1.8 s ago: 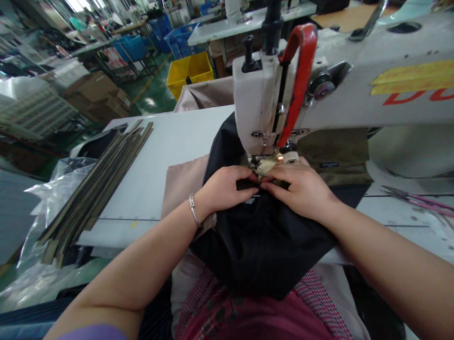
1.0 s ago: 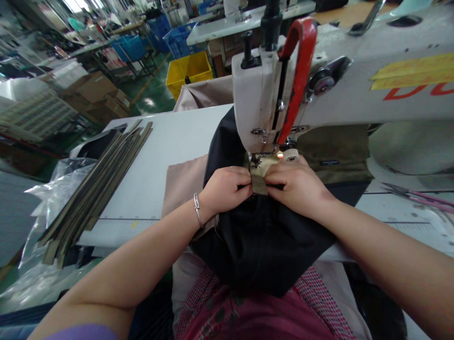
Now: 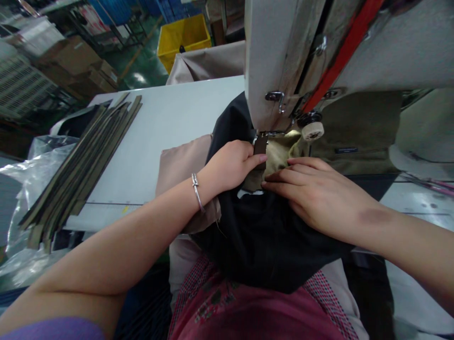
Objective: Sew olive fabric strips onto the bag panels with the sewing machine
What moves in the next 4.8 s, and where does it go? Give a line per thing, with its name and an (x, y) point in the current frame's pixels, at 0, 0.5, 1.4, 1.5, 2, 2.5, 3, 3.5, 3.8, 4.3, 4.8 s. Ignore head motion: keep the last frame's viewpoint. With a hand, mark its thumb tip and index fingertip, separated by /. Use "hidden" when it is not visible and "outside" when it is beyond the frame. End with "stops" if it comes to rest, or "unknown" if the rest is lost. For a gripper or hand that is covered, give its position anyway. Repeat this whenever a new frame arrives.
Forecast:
black and olive bag panel with beige lining: (264, 215) (264, 217) (263, 213) (262, 211) (261, 202) (261, 202) (260, 203) (261, 196) (261, 194) stops
left hand: (268, 156)/(249, 170) (269, 155)/(252, 169) (258, 181)/(266, 177) (260, 177)/(266, 174) (261, 154)/(249, 167) (266, 160)/(256, 169) (256, 172)/(262, 172) (255, 166)/(262, 167) (255, 165)/(262, 165) (255, 164)/(262, 163) (255, 161)/(262, 160)
right hand: (286, 194)/(264, 188) (286, 193)/(264, 188) (284, 194)/(270, 190) (283, 190)/(267, 184) (280, 182)/(263, 171) (281, 183)/(265, 174) (280, 183)/(269, 171) (281, 175)/(268, 165) (282, 174)/(268, 163) (282, 173)/(269, 162) (281, 169)/(268, 161)

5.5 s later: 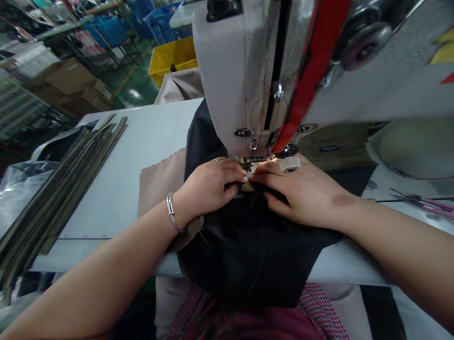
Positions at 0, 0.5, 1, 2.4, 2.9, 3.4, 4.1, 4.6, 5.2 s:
black and olive bag panel with beige lining: (248, 215) (240, 217) (235, 200) (265, 209) (267, 208) (257, 200) (270, 215) (273, 220) (267, 220)
left hand: (236, 185)/(249, 182) (233, 182)/(238, 179) (239, 144)/(245, 143) (234, 179)/(240, 176) unknown
right hand: (267, 193)/(253, 181) (248, 185)/(248, 181) (251, 181)/(250, 187) unknown

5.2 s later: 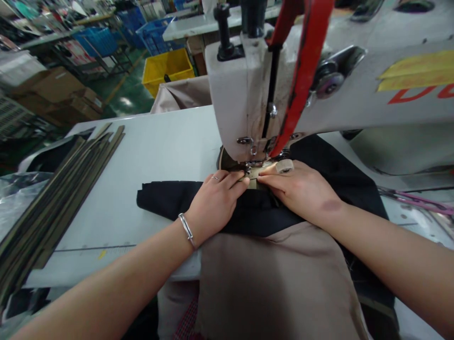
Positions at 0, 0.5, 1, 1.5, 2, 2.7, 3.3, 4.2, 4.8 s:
black and olive bag panel with beige lining: (266, 219) (263, 222) (262, 222) (262, 221) (263, 221) (263, 216) (262, 216) (271, 198) (269, 190)
left hand: (238, 193)/(250, 182) (239, 191)/(250, 182) (239, 191)/(250, 182) (239, 190)/(250, 182) (240, 190)/(249, 182) (239, 186)/(247, 179) (239, 183)/(247, 178) (223, 166)/(234, 161) (234, 206)/(236, 204)
right hand: (269, 183)/(260, 182) (269, 186)/(257, 181) (269, 187)/(256, 181) (269, 185)/(255, 179) (268, 184)/(256, 180) (269, 182)/(256, 177) (268, 180)/(256, 174) (256, 257)/(240, 231) (289, 180)/(297, 178)

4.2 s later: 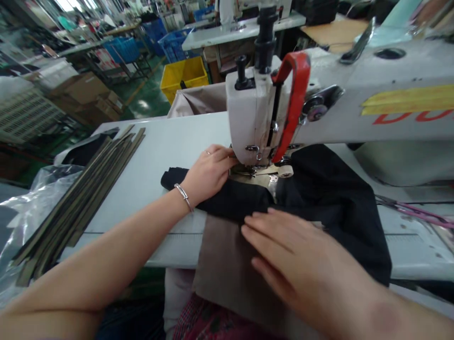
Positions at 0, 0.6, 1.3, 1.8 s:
black and olive bag panel with beige lining: (273, 200) (272, 193) (268, 200) (264, 196)
left hand: (232, 169)/(242, 165) (239, 205)/(241, 204) (243, 203)/(258, 192) (239, 196)/(255, 187)
right hand: (257, 250)/(244, 227) (291, 185)/(299, 184) (271, 201)/(263, 197) (274, 201)/(257, 195)

